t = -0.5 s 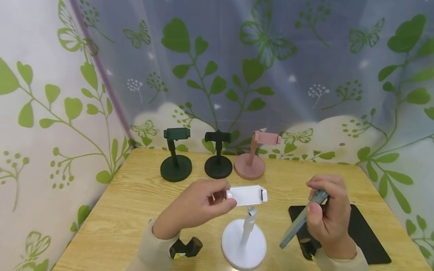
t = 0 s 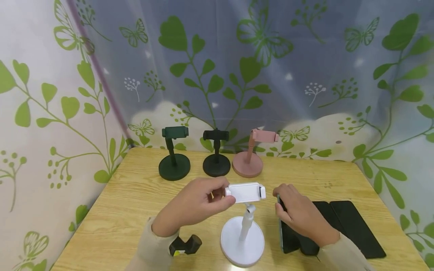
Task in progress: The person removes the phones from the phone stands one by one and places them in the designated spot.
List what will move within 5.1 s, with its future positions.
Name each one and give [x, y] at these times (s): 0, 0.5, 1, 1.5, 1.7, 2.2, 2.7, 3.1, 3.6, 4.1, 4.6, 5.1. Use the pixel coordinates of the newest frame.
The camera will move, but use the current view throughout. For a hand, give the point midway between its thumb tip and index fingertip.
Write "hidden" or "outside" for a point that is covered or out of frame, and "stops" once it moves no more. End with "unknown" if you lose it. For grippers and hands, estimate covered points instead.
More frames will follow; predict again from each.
white phone stand: [246, 224] [246, 224] [246, 224] [246, 224] [246, 224] [246, 224] [246, 221] [246, 222] [243, 219] [282, 181] [312, 160] hidden
left hand: [229, 196] [229, 196] [229, 196] [229, 196] [229, 196] [229, 197] [229, 196] [230, 196] [224, 189] [222, 194] [225, 207] unknown
right hand: [271, 196] [265, 201] [264, 201] [262, 201] [263, 203] [262, 179] [253, 185] [254, 190] [250, 183] [303, 149] [325, 132] unknown

